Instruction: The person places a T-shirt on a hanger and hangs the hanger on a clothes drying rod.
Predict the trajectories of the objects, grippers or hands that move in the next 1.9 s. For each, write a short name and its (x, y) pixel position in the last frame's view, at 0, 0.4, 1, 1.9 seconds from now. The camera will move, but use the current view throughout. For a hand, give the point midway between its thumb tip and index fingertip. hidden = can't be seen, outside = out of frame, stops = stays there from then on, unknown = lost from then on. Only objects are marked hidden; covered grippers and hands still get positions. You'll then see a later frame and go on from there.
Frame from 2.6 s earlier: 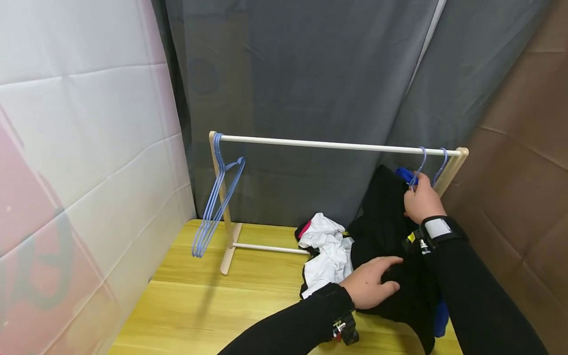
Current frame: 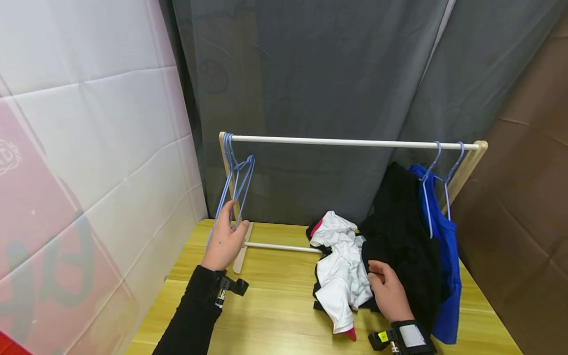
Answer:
blue wire hanger: (242, 187) (243, 186) (246, 182) (294, 209)
left hand: (245, 209) (246, 211) (249, 212) (271, 247)
right hand: (377, 267) (375, 270) (373, 272) (362, 265)

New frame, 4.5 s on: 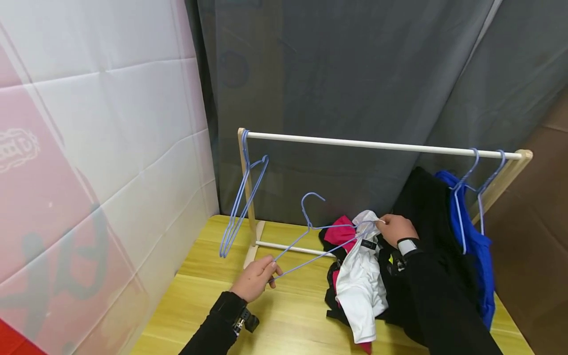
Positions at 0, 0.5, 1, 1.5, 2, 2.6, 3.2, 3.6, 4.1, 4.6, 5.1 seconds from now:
white T-shirt: (361, 276) (359, 278) (358, 277) (357, 281) (356, 283) (356, 284) (356, 284) (354, 288) (351, 286) (347, 288) (345, 289)
blue wire hanger: (319, 239) (331, 245) (331, 244) (331, 247) (331, 246) (342, 242) (350, 235) (357, 235) (366, 236) stops
left hand: (285, 269) (297, 275) (300, 275) (305, 276) (305, 274) (303, 261) (336, 274) (332, 291) (314, 279) (305, 278) (305, 276)
right hand: (385, 222) (380, 226) (366, 228) (348, 235) (342, 238) (346, 230) (353, 221) (361, 219) (372, 222) (373, 222) (378, 221)

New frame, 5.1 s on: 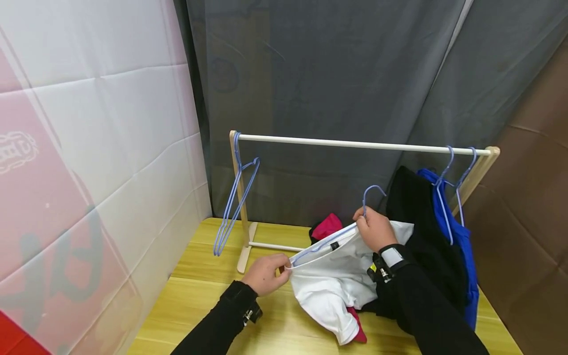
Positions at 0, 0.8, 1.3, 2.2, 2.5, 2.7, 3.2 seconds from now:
white T-shirt: (335, 282) (333, 283) (334, 284) (337, 276) (342, 269) (348, 264) (366, 257)
blue wire hanger: (357, 233) (343, 236) (344, 236) (346, 236) (348, 226) (356, 220) (377, 200)
left hand: (297, 271) (321, 254) (321, 261) (315, 262) (324, 257) (335, 254) (367, 244)
right hand: (365, 217) (346, 225) (347, 223) (379, 217) (377, 209) (366, 209) (382, 186)

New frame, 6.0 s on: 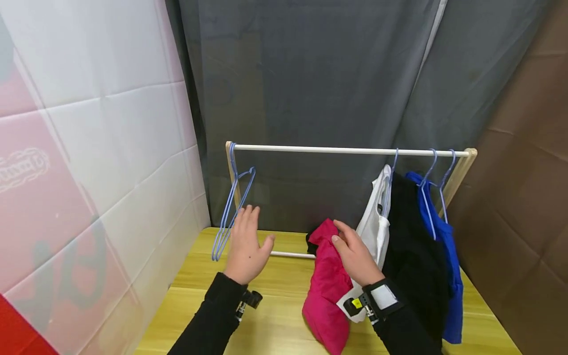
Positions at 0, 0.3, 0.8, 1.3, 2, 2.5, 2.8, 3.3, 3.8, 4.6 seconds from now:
blue wire hanger: hidden hidden hidden (248, 193) (246, 188) (247, 185) (248, 184) (256, 184) (285, 203) (297, 222)
left hand: (273, 221) (254, 223) (247, 223) (248, 233) (244, 225) (249, 225) (252, 226) (254, 232) (274, 253) (285, 268)
right hand: (341, 229) (344, 235) (352, 244) (351, 249) (351, 256) (352, 263) (353, 264) (342, 264) (306, 261) (348, 258)

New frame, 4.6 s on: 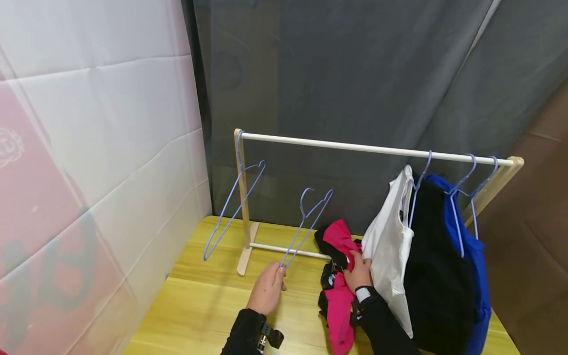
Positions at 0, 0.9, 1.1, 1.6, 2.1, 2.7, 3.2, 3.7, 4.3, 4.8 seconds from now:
pink T-shirt: (340, 292) (339, 292) (339, 293) (342, 290) (345, 289) (345, 291) (344, 291) (344, 293) (341, 298) (331, 309)
blue wire hanger: (307, 223) (305, 229) (305, 231) (306, 234) (314, 244) (311, 249) (310, 253) (315, 260) (328, 253) (330, 245)
left hand: (291, 272) (287, 275) (287, 276) (285, 279) (282, 287) (277, 292) (278, 294) (279, 299) (295, 292) (295, 285)
right hand: (356, 261) (356, 245) (351, 247) (366, 229) (377, 233) (367, 240) (367, 239) (373, 233) (356, 235) (337, 236)

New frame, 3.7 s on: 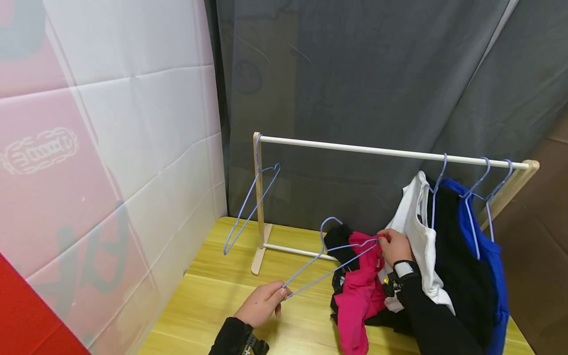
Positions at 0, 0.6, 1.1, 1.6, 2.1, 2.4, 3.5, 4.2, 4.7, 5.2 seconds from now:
pink T-shirt: (359, 288) (356, 290) (350, 291) (350, 293) (352, 294) (351, 293) (347, 295) stops
blue wire hanger: (329, 259) (342, 253) (343, 245) (349, 246) (354, 245) (356, 241) (363, 242) (365, 242) (361, 245) (355, 250)
left hand: (294, 296) (309, 290) (309, 283) (312, 281) (313, 270) (313, 267) (310, 289) (302, 290) (300, 280) (327, 276)
right hand: (386, 236) (369, 237) (351, 237) (353, 243) (354, 232) (357, 226) (366, 224) (372, 225) (363, 230) (354, 234)

